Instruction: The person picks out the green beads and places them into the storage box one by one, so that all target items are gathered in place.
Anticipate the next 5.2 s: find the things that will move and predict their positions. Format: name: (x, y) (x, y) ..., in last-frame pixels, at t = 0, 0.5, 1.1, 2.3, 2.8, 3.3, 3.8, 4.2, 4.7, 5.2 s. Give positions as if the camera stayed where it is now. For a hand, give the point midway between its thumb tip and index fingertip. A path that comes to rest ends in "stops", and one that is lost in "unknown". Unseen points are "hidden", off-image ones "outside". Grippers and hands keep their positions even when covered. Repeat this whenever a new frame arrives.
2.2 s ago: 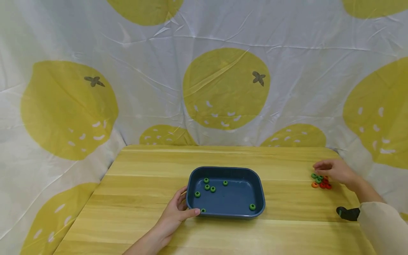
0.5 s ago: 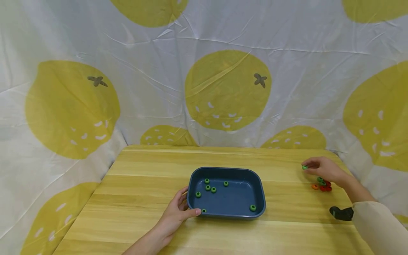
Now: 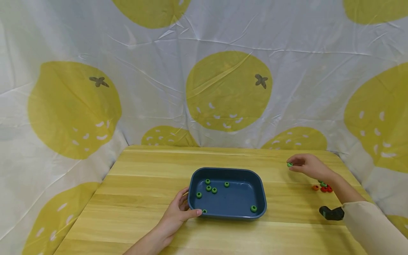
green bead: (290, 164) (274, 165) (253, 165) (208, 173) (198, 190) stops
right hand: (285, 166) (269, 167) (248, 167) (203, 175) (200, 174) (208, 177) (224, 174) (235, 172) (248, 170) (259, 169)

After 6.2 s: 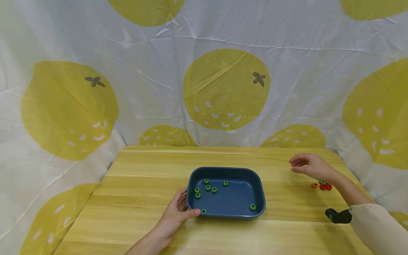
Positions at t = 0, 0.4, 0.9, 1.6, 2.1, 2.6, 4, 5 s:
green bead: (323, 183) (323, 183) (322, 183) (321, 182) (319, 180) (307, 172) (261, 167) (241, 169)
right hand: (286, 166) (303, 170) (317, 179) (318, 185) (314, 181) (301, 174) (256, 170) (236, 171)

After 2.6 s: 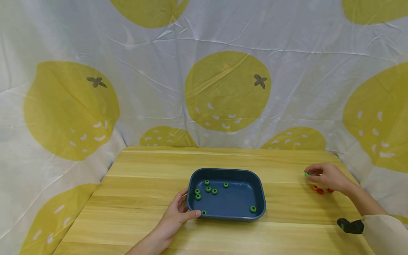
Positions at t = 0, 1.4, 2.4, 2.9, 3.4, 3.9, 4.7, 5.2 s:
green bead: (307, 174) (262, 168) (242, 170) (228, 172) (216, 176) (211, 183) stops
right hand: (301, 176) (257, 171) (237, 172) (222, 174) (211, 177) (210, 176) (223, 172) (235, 171)

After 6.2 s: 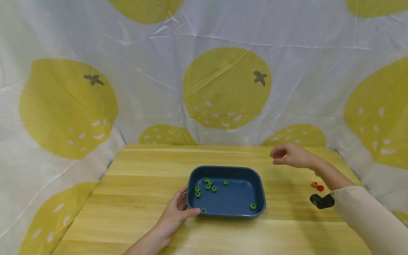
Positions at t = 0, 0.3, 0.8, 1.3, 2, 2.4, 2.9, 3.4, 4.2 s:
green bead: (318, 174) (318, 174) (318, 174) (317, 172) (318, 176) (316, 171) (303, 163) (294, 164) (274, 164)
right hand: (268, 161) (286, 156) (307, 161) (315, 172) (314, 177) (312, 172) (298, 167) (288, 166) (270, 168)

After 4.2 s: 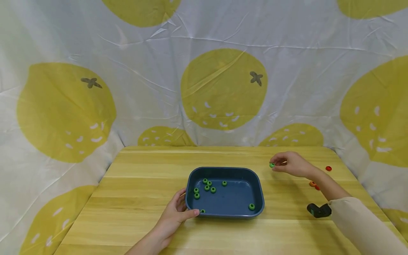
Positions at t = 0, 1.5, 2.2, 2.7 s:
green bead: (272, 165) (231, 170) (216, 173) (212, 179)
right hand: (268, 168) (227, 173) (212, 174) (213, 174)

